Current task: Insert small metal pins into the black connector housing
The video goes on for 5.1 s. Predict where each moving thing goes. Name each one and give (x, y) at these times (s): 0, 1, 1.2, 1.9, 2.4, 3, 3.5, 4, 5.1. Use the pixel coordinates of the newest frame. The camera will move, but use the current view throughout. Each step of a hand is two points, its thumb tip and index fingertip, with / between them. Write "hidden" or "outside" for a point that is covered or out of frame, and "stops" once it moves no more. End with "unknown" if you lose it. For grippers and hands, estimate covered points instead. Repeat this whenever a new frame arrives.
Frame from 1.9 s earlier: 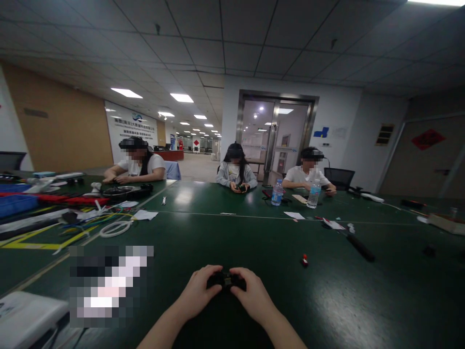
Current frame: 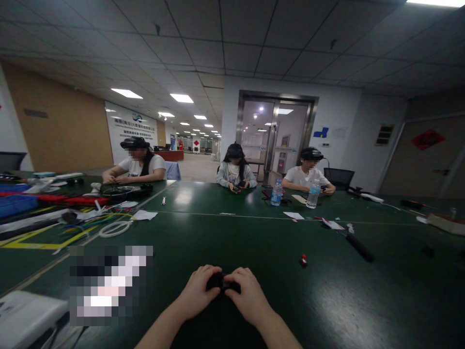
small metal pin insert: hidden (232, 268) (235, 265) (251, 258) (255, 256) (256, 255) (257, 253) (257, 253) hidden
right hand: (229, 292)/(222, 282) (235, 274)/(233, 261) (237, 270)/(235, 259) (254, 255)/(253, 253) (259, 255)/(254, 253) (260, 256)/(255, 254) (260, 254)/(256, 253) (260, 253)/(255, 253) (229, 289)/(221, 282)

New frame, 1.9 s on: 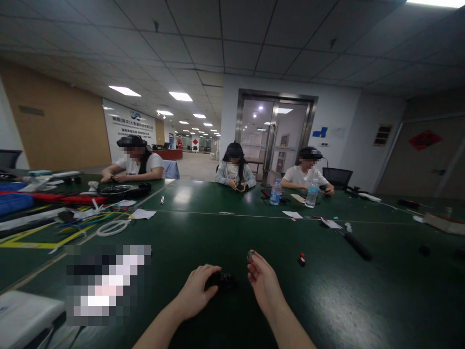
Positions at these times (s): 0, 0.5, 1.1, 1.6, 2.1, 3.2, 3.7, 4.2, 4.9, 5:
black connector housing: (220, 280) (220, 280) (220, 280) (220, 280) (220, 280) (219, 281) (219, 281) (223, 280) (223, 273) (224, 270)
small metal pin insert: (250, 257) (254, 255) (255, 254) (256, 252) (256, 252) hidden hidden (225, 281) (225, 273) (226, 271)
left hand: (214, 288)/(221, 270) (215, 288)/(221, 270) (216, 288)/(222, 270) (216, 288)/(222, 270) (216, 288)/(222, 270) (218, 289)/(224, 271) (217, 289)/(223, 270) (215, 289)/(222, 268) (219, 280)/(221, 261) (221, 274)/(220, 259)
right hand: (253, 255)/(252, 252) (258, 255)/(253, 252) (259, 255)/(254, 253) (259, 253)/(255, 252) (259, 252)/(254, 252) (227, 288)/(220, 281) (229, 289)/(221, 281) (232, 294)/(230, 267) (231, 282)/(229, 265) (231, 279)/(230, 264)

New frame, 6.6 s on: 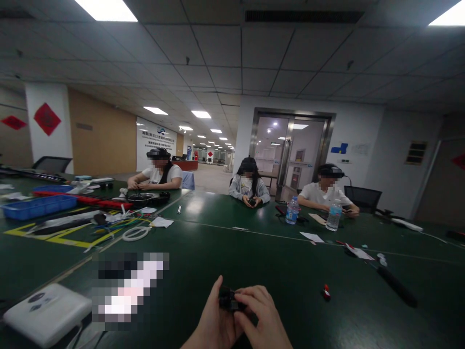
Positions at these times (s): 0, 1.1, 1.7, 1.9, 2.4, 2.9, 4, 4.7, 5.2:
small metal pin insert: (234, 304) (236, 305) (243, 290) (250, 288) (262, 282) (265, 280) (269, 281) (264, 280) (236, 297)
right hand: (240, 315)/(231, 299) (244, 316)/(232, 303) (246, 297)/(244, 284) (253, 289)/(251, 279) (265, 282)/(264, 278) (269, 281)/(265, 281) (272, 281)/(268, 283) (268, 279)/(265, 279) (244, 307)/(240, 293)

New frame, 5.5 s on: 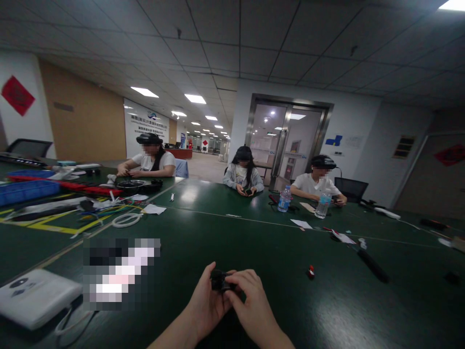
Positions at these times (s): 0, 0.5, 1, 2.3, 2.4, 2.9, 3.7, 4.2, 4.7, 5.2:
small metal pin insert: (225, 285) (227, 284) (228, 284) (229, 281) (228, 280) (228, 283) (230, 285) (236, 275) (251, 263) (259, 261)
right hand: (232, 293)/(224, 284) (231, 295)/(222, 284) (235, 296)/(231, 267) (234, 293)/(230, 271) (234, 294)/(230, 271) (234, 294)/(228, 275) (235, 294)/(228, 286) (238, 279)/(237, 271) (254, 266)/(253, 259) (265, 260)/(261, 258)

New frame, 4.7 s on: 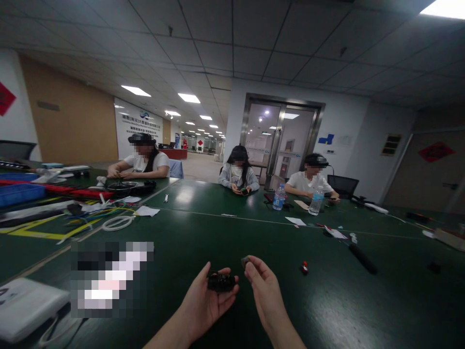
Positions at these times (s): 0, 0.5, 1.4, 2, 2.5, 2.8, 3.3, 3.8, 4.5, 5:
small metal pin insert: (245, 262) (253, 259) (257, 258) (257, 258) (235, 268) hidden hidden hidden (220, 284) (223, 279)
right hand: (248, 264)/(247, 258) (259, 258)/(255, 256) (261, 258)/(257, 255) (260, 258)/(257, 256) (236, 274)/(235, 265) (223, 294)/(216, 285) (225, 294)/(218, 287) (226, 297)/(216, 290) (228, 299)/(221, 276) (226, 293)/(224, 273)

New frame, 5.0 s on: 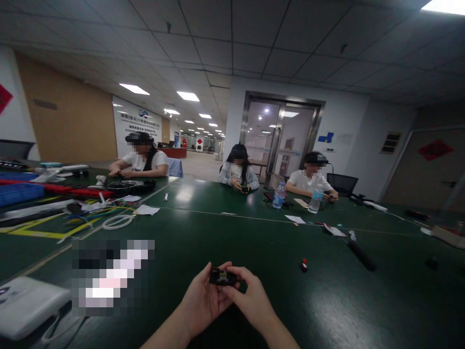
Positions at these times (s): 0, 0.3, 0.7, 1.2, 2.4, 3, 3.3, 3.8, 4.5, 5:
small metal pin insert: (224, 276) (223, 276) (223, 276) (224, 275) (236, 268) (252, 256) (257, 254) (259, 256) (259, 257) (255, 254)
right hand: (227, 290)/(225, 271) (227, 289)/(225, 270) (228, 286)/(225, 270) (229, 288)/(225, 269) (236, 272)/(234, 262) (255, 258)/(254, 250) (259, 256)/(260, 249) (261, 257)/(261, 254) (261, 256)/(260, 255) (257, 257)/(258, 252)

